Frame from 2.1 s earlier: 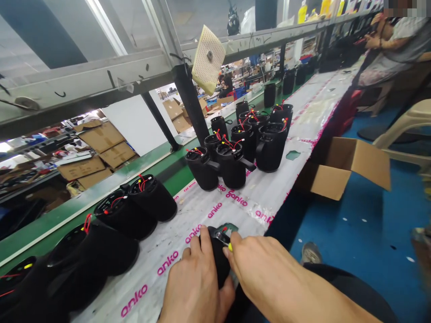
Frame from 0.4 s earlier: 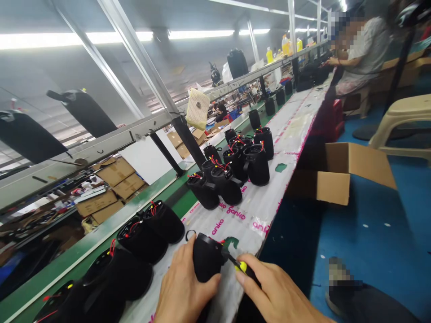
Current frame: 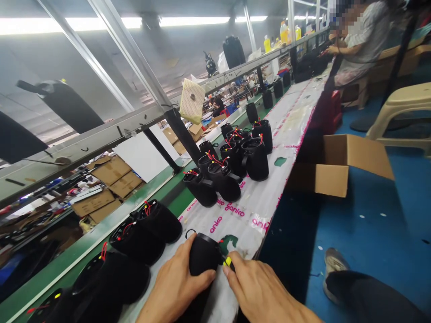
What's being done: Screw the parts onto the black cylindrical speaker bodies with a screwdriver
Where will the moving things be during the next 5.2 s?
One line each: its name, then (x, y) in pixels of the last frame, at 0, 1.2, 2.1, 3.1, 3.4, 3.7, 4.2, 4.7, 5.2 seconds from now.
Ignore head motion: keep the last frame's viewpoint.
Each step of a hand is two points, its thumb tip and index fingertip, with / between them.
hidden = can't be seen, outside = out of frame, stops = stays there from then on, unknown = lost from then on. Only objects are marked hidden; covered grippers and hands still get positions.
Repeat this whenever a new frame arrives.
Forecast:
black cylindrical speaker body: (203, 260) (204, 262) (208, 259) (157, 292) (155, 294) (153, 296) (153, 297) (158, 294) (162, 290)
black and yellow hand tool: (228, 261) (224, 259) (224, 258) (181, 288) (177, 289) (179, 289) (178, 290) (183, 289) (185, 288)
left hand: (207, 269)/(195, 235) (206, 261)/(190, 229) (211, 259)/(194, 234) (170, 299)/(151, 258) (167, 300)/(149, 262) (166, 302)/(146, 265) (166, 301)/(146, 265) (173, 296)/(148, 264) (179, 293)/(148, 263)
right hand: (230, 267)/(228, 263) (227, 263)/(225, 263) (230, 262)/(226, 259) (189, 286)/(182, 283) (185, 286)/(179, 288) (185, 291)/(180, 288) (181, 293)/(181, 287) (190, 288)/(187, 285) (200, 283)/(190, 289)

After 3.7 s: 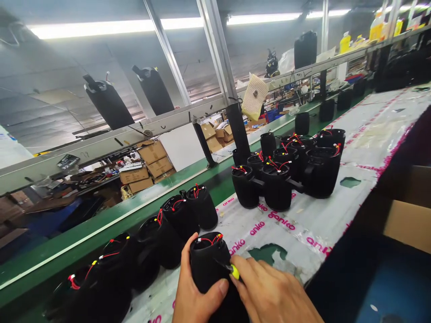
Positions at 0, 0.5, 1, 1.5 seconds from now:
right hand: (242, 275)/(234, 270) (242, 275)/(236, 270) (249, 274)/(241, 270) (256, 274)/(243, 275)

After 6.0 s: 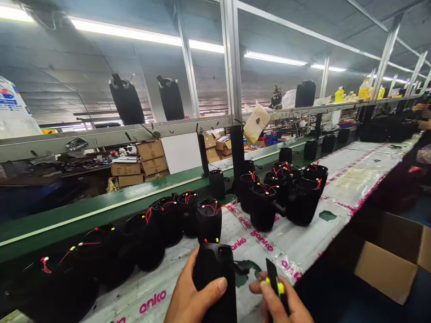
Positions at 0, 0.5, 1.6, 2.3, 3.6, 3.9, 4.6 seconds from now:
black cylindrical speaker body: (215, 278) (224, 271) (241, 273) (239, 274) (241, 270) (239, 271) (238, 272)
black and yellow hand tool: hidden hidden (268, 289) (267, 293) (278, 282) (267, 285) (258, 280)
left hand: (224, 277)/(215, 243) (232, 292)/(210, 237) (244, 291)/(243, 256) (245, 290)/(236, 252) (249, 281)/(240, 254) (247, 282)/(236, 252) (244, 285)/(235, 250)

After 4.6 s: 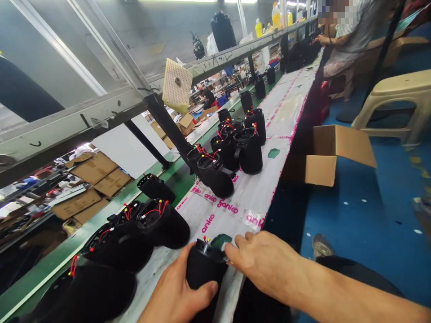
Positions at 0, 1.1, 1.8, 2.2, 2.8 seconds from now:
black and yellow hand tool: (228, 260) (229, 266) (232, 270) (247, 264) (231, 271)
right hand: (244, 259)/(236, 258) (227, 269)/(230, 272) (230, 271)/(229, 271) (244, 263)/(239, 268) (229, 274)/(228, 278)

